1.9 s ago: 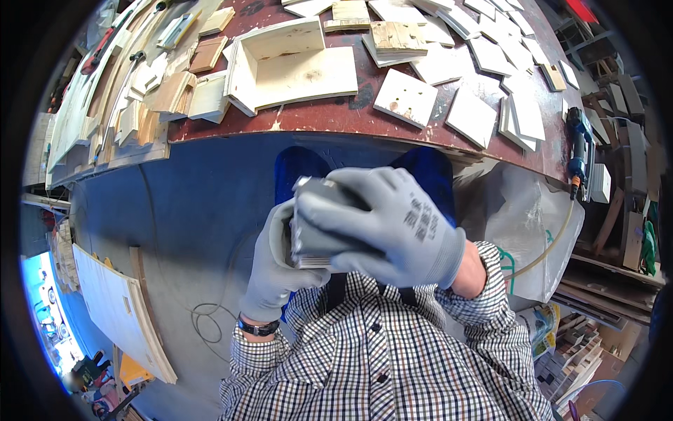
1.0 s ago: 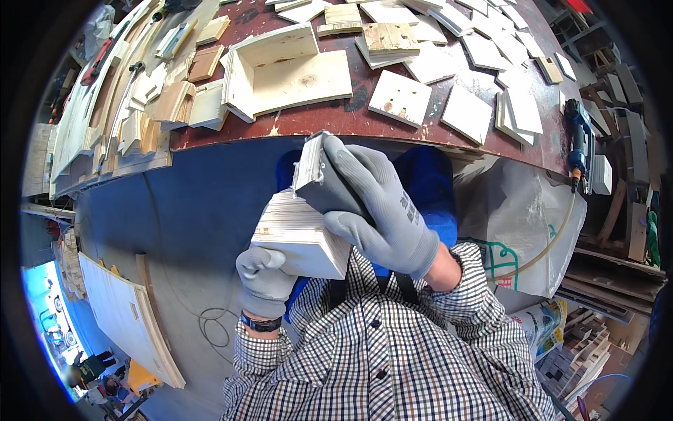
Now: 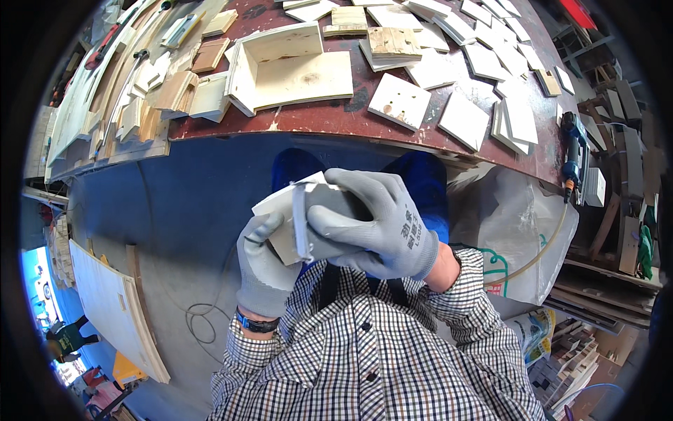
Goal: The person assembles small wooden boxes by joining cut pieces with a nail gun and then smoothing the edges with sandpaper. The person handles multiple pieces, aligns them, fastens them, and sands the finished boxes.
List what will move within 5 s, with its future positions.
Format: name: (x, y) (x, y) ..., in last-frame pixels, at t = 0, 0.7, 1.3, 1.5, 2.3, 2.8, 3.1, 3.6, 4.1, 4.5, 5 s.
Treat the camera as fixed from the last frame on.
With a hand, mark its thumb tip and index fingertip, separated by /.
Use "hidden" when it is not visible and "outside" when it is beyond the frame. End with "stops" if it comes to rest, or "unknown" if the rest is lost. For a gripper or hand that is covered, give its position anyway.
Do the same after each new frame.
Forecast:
stack of square plywood pieces: (286, 216) (289, 210) (281, 197) (286, 225) (282, 225) (278, 222) (264, 201) (271, 198) (263, 178) (258, 186) (283, 197)
gray sandpaper block: (328, 220) (386, 183) (298, 237) (356, 181) (322, 182) (316, 170) (348, 188) (360, 195) (321, 225) (325, 218) (339, 188)
left hand: (264, 208)/(296, 191) (262, 206)/(284, 190) (281, 233)/(288, 202) (237, 230)/(282, 194) (234, 221)/(277, 188) (223, 220)/(268, 184) (211, 211)/(251, 183) (226, 203)/(263, 183) (238, 200)/(276, 177) (245, 216)/(266, 183) (281, 219)/(265, 192)
right hand: (338, 261)/(316, 222) (383, 215)/(378, 172) (320, 274)/(294, 222) (349, 209)/(355, 152) (316, 202)/(334, 142) (310, 195)/(325, 136) (345, 200)/(361, 151) (360, 190)/(364, 157) (321, 262)/(333, 183) (320, 237)/(341, 169) (336, 215)/(327, 183)

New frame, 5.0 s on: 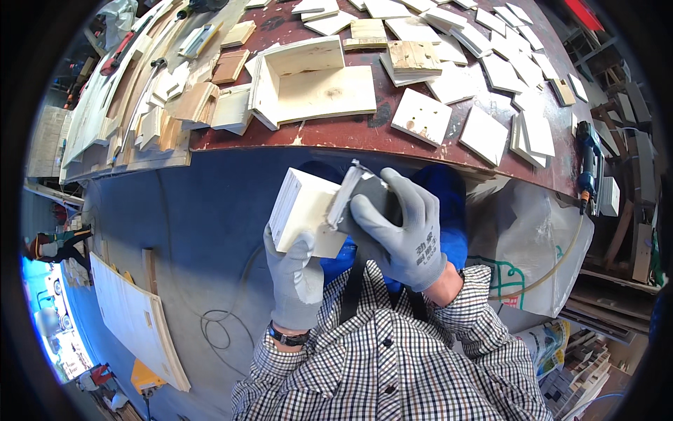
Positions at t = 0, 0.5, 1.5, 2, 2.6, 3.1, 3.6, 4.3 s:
stack of square plywood pieces: (307, 213) (301, 212) (297, 202) (301, 209) (330, 250) (302, 239) (333, 258) (296, 237)
gray sandpaper block: (363, 205) (377, 197) (397, 203) (406, 203) (381, 199) (371, 250) (387, 237) (384, 201)
left hand: (305, 235)/(288, 207) (282, 227)/(287, 201) (258, 210)/(296, 190) (251, 226)/(302, 193) (318, 303)/(293, 205) (277, 260)/(270, 202) (332, 318)/(309, 253) (275, 284)/(246, 206)
right hand: (360, 232)/(352, 201) (377, 225)/(377, 182) (390, 239)/(397, 194) (404, 204)/(408, 170) (385, 209)/(382, 156) (378, 277)/(385, 222) (391, 275)/(396, 210) (381, 250)/(400, 169)

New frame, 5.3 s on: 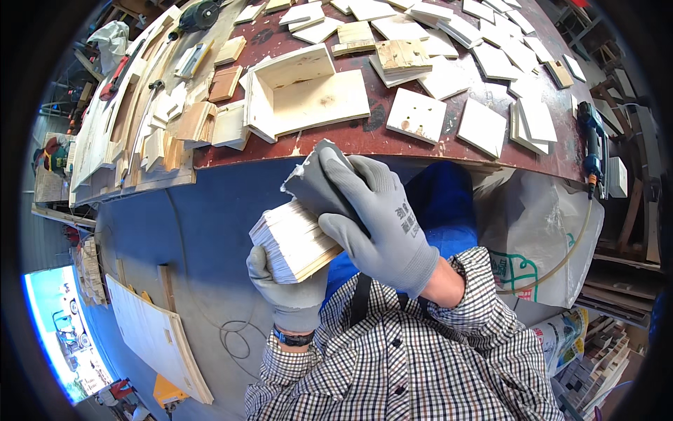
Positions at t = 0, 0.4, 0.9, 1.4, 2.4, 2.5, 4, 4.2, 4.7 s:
stack of square plywood pieces: (292, 242) (281, 230) (276, 228) (287, 226) (311, 232) (311, 234) (334, 240) (326, 239) (359, 239)
gray sandpaper block: (325, 186) (383, 193) (380, 218) (370, 209) (368, 184) (376, 178) (393, 220) (385, 258) (403, 217)
left hand: (249, 251)/(277, 209) (250, 240)/(280, 209) (243, 239)/(271, 200) (263, 234)/(302, 202) (288, 233)/(335, 209) (287, 233)/(336, 209) (297, 232)/(304, 211) (294, 233)/(297, 212) (311, 232)/(317, 197)
right hand: (329, 223)/(332, 157) (384, 216)/(395, 154) (389, 231)/(387, 173) (378, 257)/(388, 174) (370, 223)/(377, 163) (378, 213)/(389, 155) (392, 257)/(384, 212) (389, 286)/(369, 257) (401, 239)/(403, 187)

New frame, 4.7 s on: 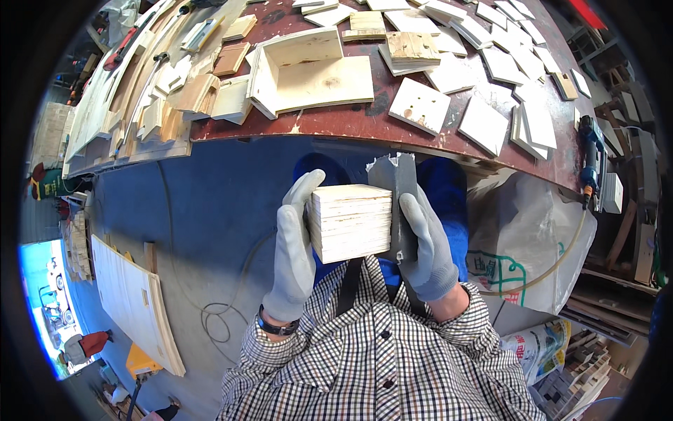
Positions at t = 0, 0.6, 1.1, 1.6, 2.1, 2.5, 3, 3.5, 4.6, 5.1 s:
stack of square plywood pieces: (350, 222) (350, 223) (337, 222) (327, 210) (340, 211) (336, 211) (336, 210) (318, 210) (323, 213) (332, 213)
gray sandpaper block: (396, 203) (399, 190) (388, 187) (384, 173) (391, 176) (405, 188) (410, 184) (416, 190) (380, 221) (387, 199)
left hand: (302, 211)/(311, 177) (290, 211)/(335, 180) (282, 210)/(319, 183) (272, 201)/(321, 183) (289, 202)/(338, 189) (290, 200)/(336, 190) (291, 197)/(334, 188) (285, 201)/(300, 190) (299, 206)/(296, 184) (297, 201)/(326, 193)
right hand: (392, 226)/(398, 173) (396, 198)/(411, 156) (382, 214)/(402, 166) (378, 198)/(391, 149) (384, 211)/(398, 155) (401, 218)/(403, 180) (409, 214)/(407, 184) (412, 226)/(402, 193) (388, 243)/(372, 217) (377, 245)/(398, 179)

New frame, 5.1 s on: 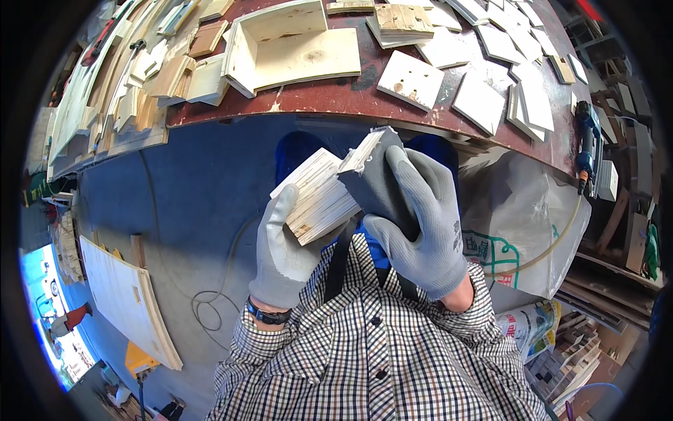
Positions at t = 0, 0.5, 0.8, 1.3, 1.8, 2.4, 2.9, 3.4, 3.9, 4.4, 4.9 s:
stack of square plywood pieces: (318, 195) (311, 176) (321, 172) (321, 170) (301, 171) (299, 166) (305, 167) (302, 173) (290, 199) (311, 188) (310, 184)
gray sandpaper block: (377, 179) (364, 150) (316, 221) (313, 227) (353, 177) (355, 197) (353, 201) (356, 179) (340, 187) (370, 165) (355, 160)
left hand: (279, 184)/(311, 173) (271, 168)/(312, 156) (294, 195)/(314, 167) (281, 198)/(311, 167) (264, 182)/(310, 158) (256, 182)/(312, 157) (262, 186)/(313, 162) (265, 195)/(303, 168) (280, 217)/(297, 186) (261, 189)/(315, 173) (264, 185)/(320, 170)
right hand: (367, 230)/(390, 158) (367, 187)/(360, 149) (332, 245)/(309, 220) (335, 242)/(306, 231) (341, 229)/(361, 173) (368, 213)/(343, 205) (368, 214)/(342, 203) (339, 226)/(367, 159) (338, 226)/(345, 156) (360, 210)/(366, 156) (351, 207)/(350, 155)

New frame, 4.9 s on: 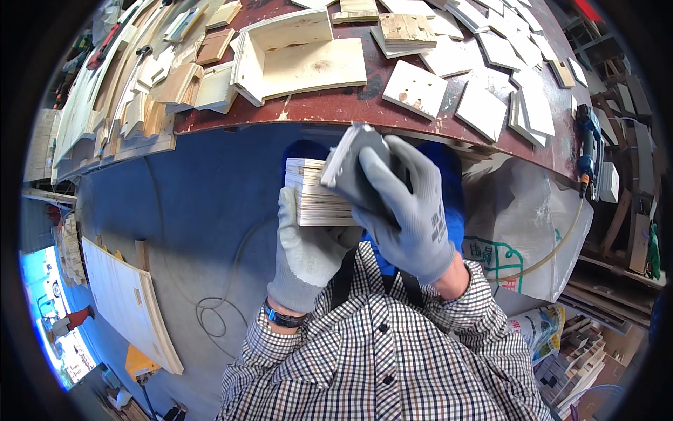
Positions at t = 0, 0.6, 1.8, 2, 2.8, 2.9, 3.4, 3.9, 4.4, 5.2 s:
stack of square plywood pieces: (318, 193) (329, 198) (334, 183) (322, 180) (330, 183) (330, 181) (331, 176) (327, 173) (324, 174) (296, 180)
gray sandpaper block: (362, 169) (358, 156) (348, 240) (369, 175) (407, 173) (403, 181) (389, 199) (384, 205) (415, 174) (386, 203)
left hand: (273, 193)/(326, 179) (282, 195)/(332, 182) (282, 184)/(339, 172) (283, 182)/(338, 170) (283, 188)/(335, 177) (287, 190)/(335, 176) (290, 185)/(342, 172) (289, 191)/(331, 174) (272, 187)/(330, 173) (272, 223)/(295, 166)
right hand: (358, 215)/(357, 165) (356, 200)/(362, 140) (354, 261)/(345, 224) (363, 229)/(370, 177) (401, 204)/(396, 180) (395, 215)/(389, 194) (389, 223)/(376, 214) (385, 228)/(378, 213) (405, 210)/(418, 176) (409, 202)/(384, 182)

